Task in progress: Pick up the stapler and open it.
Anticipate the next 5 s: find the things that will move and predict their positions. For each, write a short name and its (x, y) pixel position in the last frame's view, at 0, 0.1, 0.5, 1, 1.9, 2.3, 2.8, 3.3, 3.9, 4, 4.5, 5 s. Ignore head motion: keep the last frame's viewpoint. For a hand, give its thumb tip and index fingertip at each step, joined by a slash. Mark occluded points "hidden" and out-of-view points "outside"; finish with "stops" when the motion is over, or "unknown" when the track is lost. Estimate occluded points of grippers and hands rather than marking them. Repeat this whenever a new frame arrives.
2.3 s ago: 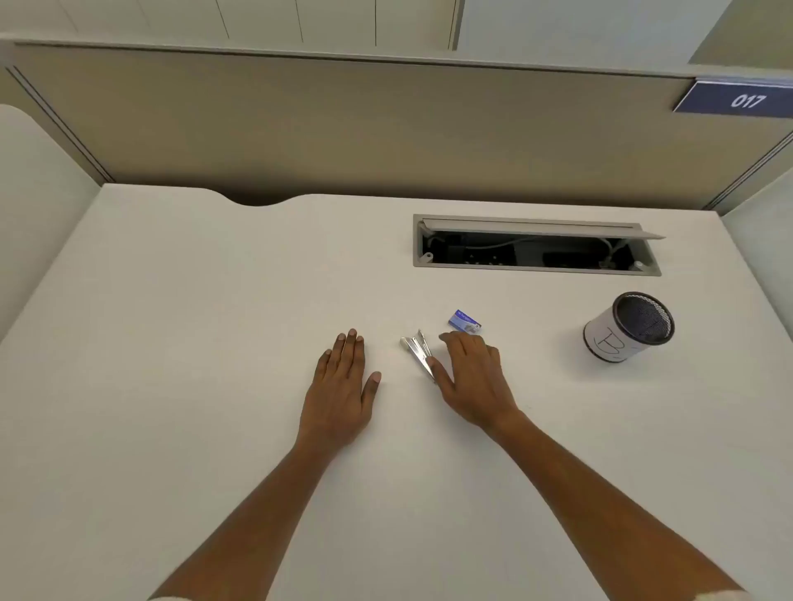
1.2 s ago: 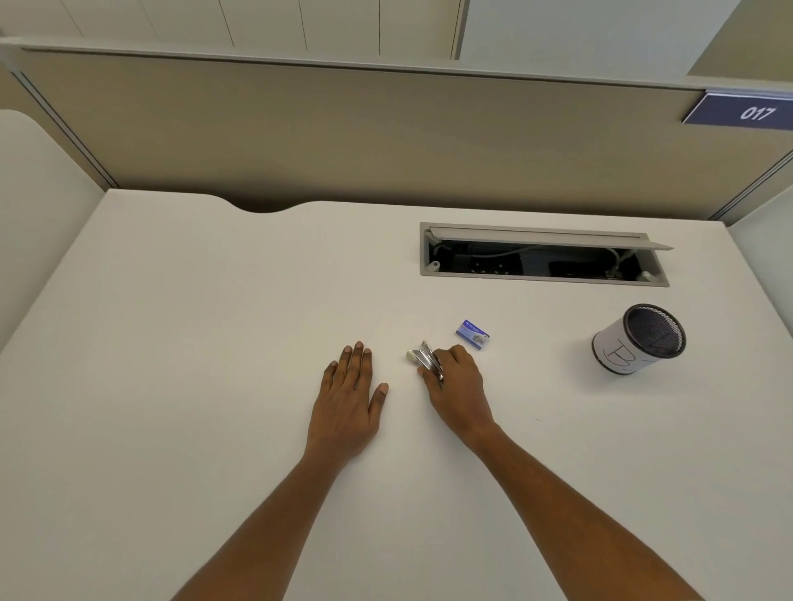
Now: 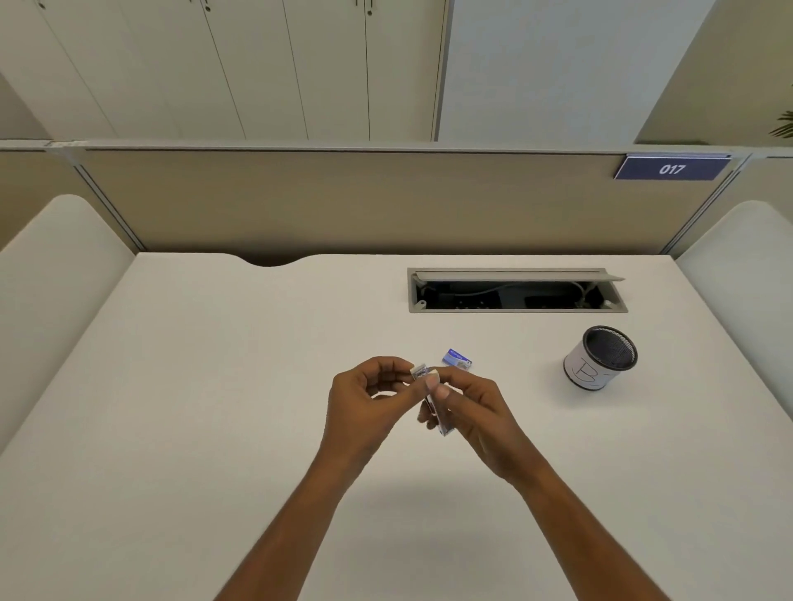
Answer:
small silver metal stapler: (432, 398) (434, 397) (441, 390) (448, 394) (455, 383) (452, 384) (446, 387) (444, 390) (446, 390) (446, 391) (425, 404) (416, 413)
left hand: (431, 376)/(414, 370) (431, 375)/(412, 371) (375, 363)/(380, 348) (365, 410)/(347, 382) (368, 423)/(349, 395) (368, 422)/(349, 394) (368, 423)/(349, 394) (366, 419)/(351, 395) (386, 350)/(414, 353) (412, 367)/(422, 362) (405, 382)/(411, 361) (394, 381)/(405, 360)
right hand: (433, 383)/(413, 378) (435, 377)/(408, 376) (458, 349)/(405, 363) (467, 342)/(410, 368) (462, 329)/(428, 355) (459, 330)/(422, 354) (454, 338)/(416, 359) (454, 336)/(398, 353) (457, 334)/(414, 348) (456, 334)/(418, 355) (423, 378)/(409, 359) (429, 385)/(417, 365)

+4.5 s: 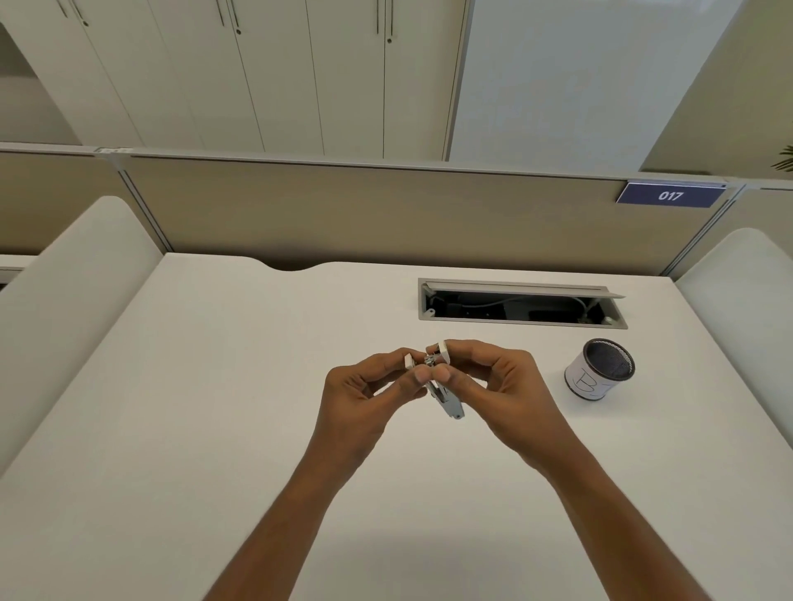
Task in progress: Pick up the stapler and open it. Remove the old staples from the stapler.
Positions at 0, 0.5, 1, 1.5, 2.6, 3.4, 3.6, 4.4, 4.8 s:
small silver metal stapler: (440, 385) (433, 390) (442, 396) (427, 371) (426, 365) (381, 356) (379, 361) (410, 386) (371, 351)
left hand: (422, 366)/(427, 350) (414, 363)/(423, 346) (389, 347)/(400, 337) (351, 342)/(369, 327) (357, 345)/(375, 330) (353, 349)/(370, 333) (354, 354)/(370, 339) (352, 351)/(371, 340) (348, 342)/(367, 328)
right hand: (438, 363)/(426, 348) (444, 370)/(433, 353) (493, 361)/(477, 350) (504, 389)/(492, 365) (443, 346)/(440, 324) (374, 356)/(367, 350) (373, 359)/(368, 355) (371, 361)/(382, 354) (370, 357)/(358, 333)

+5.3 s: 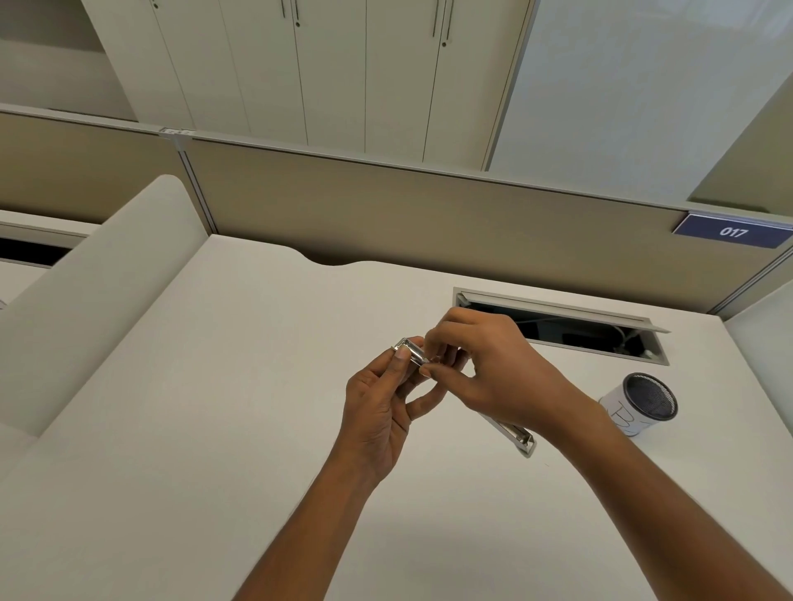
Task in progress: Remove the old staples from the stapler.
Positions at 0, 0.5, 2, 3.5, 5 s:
small silver metal stapler: (424, 359) (454, 386) (462, 411) (468, 426) (468, 438)
left hand: (407, 348)/(425, 339) (399, 345)/(417, 336) (427, 357)/(444, 348) (435, 370)/(450, 364) (435, 381)/(450, 372)
right hand: (426, 364)/(425, 355) (440, 358)/(447, 355) (446, 346)/(446, 337) (448, 374)/(438, 367) (448, 386)/(436, 381)

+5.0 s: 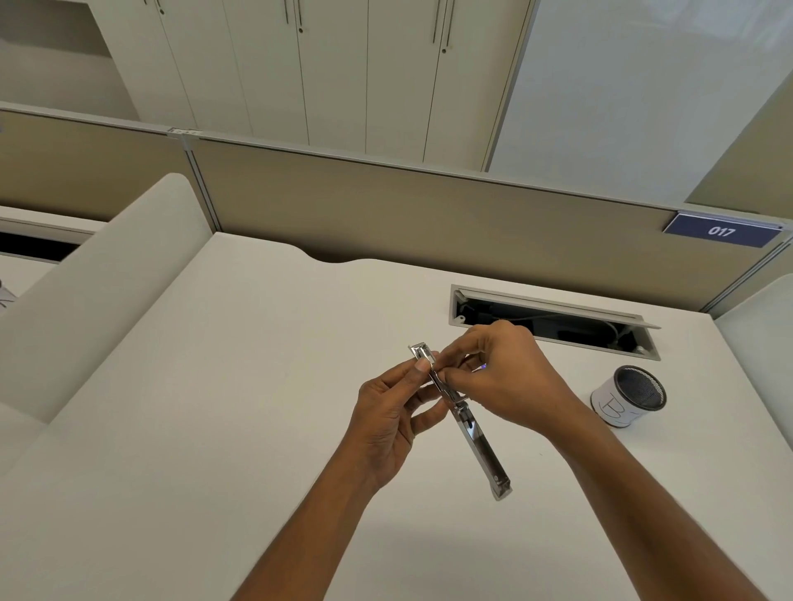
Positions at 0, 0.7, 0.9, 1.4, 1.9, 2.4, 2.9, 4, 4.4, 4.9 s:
small silver metal stapler: (462, 415) (457, 402) (458, 406) (460, 409) (453, 425) (446, 427) (443, 442) (444, 417) stops
left hand: (431, 362)/(445, 355) (428, 351)/(441, 344) (437, 347)/(447, 346) (456, 345)/(462, 344) (477, 372)/(477, 361) (480, 381)/(479, 370) (488, 400)/(487, 390) (431, 356)/(447, 352) (422, 361)/(440, 355) (429, 363)/(443, 360)
right hand: (444, 368)/(432, 363) (461, 329)/(443, 333) (474, 347)/(426, 360) (497, 361)/(432, 352) (512, 365)/(445, 356) (508, 369)/(441, 360) (505, 373)/(443, 362) (485, 360)/(439, 355) (461, 335)/(453, 321) (436, 363)/(424, 356)

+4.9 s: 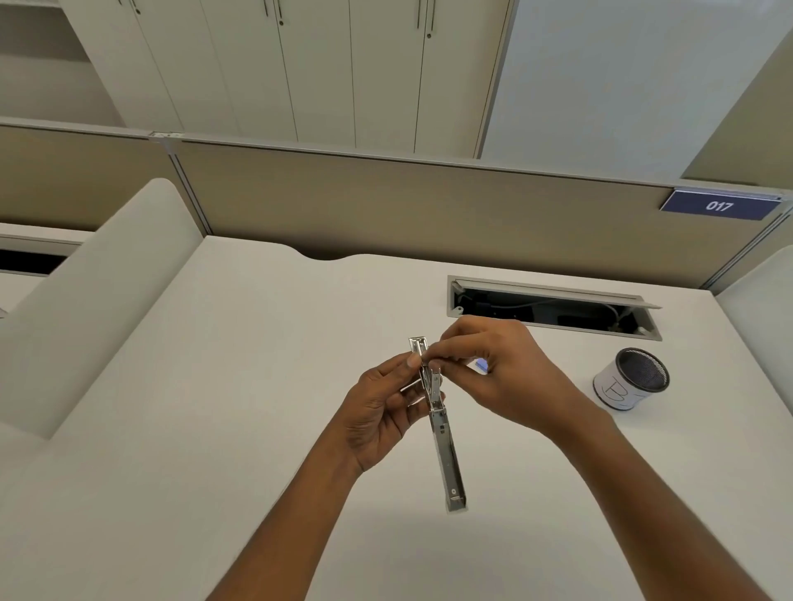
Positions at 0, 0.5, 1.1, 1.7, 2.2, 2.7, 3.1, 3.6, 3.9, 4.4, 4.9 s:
small silver metal stapler: (439, 419) (435, 423) (433, 427) (433, 418) (441, 418) (438, 435) (436, 443) (440, 446) (434, 440) (437, 427) (439, 415)
left hand: (425, 360)/(440, 355) (427, 362)/(442, 362) (431, 365)/(445, 366) (431, 353)/(444, 355) (442, 350)/(456, 352) (464, 380)/(458, 389) (474, 393)/(458, 403) (479, 394)/(465, 403) (464, 393)/(466, 393) (451, 376)/(462, 377) (439, 371)/(448, 370)
right hand: (432, 360)/(419, 353) (430, 361)/(423, 364) (442, 370)/(425, 370) (454, 387)/(436, 380) (468, 366)/(458, 357) (472, 363)/(431, 367) (462, 379)/(432, 378) (462, 385)/(439, 386) (471, 387)/(434, 373) (465, 408)/(453, 402) (491, 425)/(476, 409)

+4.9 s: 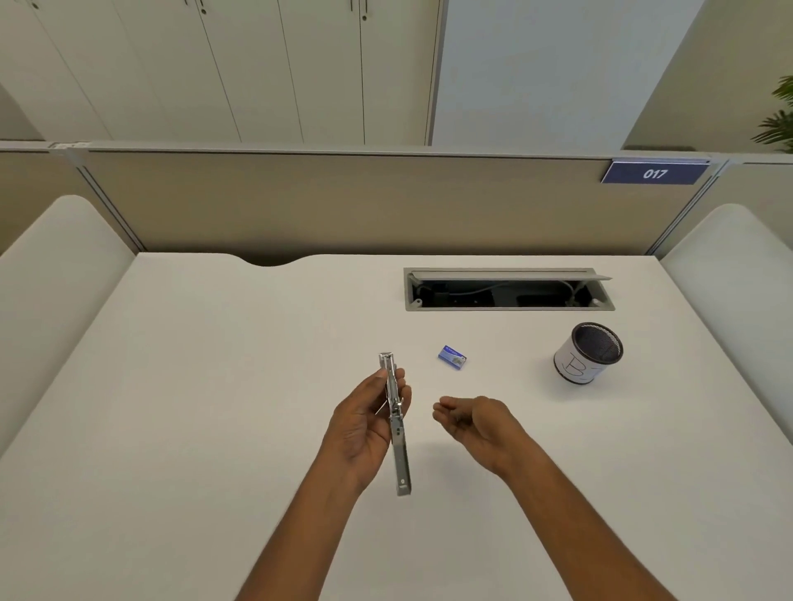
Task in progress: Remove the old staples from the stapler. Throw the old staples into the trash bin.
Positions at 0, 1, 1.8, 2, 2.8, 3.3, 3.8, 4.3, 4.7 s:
small silver metal stapler: (396, 421) (405, 401) (414, 381) (415, 379) (422, 401) stops
left hand: (392, 375)/(402, 373) (383, 370)/(388, 362) (380, 364)/(384, 356) (380, 363)/(383, 356) (378, 399)/(373, 398) (376, 402)/(373, 400) (375, 405)/(373, 405) (377, 403)/(376, 406) (396, 381)/(389, 378)
right hand: (455, 421)/(438, 406) (579, 310)/(577, 301) (450, 398)/(449, 392) (457, 392)/(458, 386) (458, 397)/(459, 394) (457, 403)/(454, 396) (458, 404)/(453, 401) (461, 399)/(460, 393) (499, 361)/(501, 354)

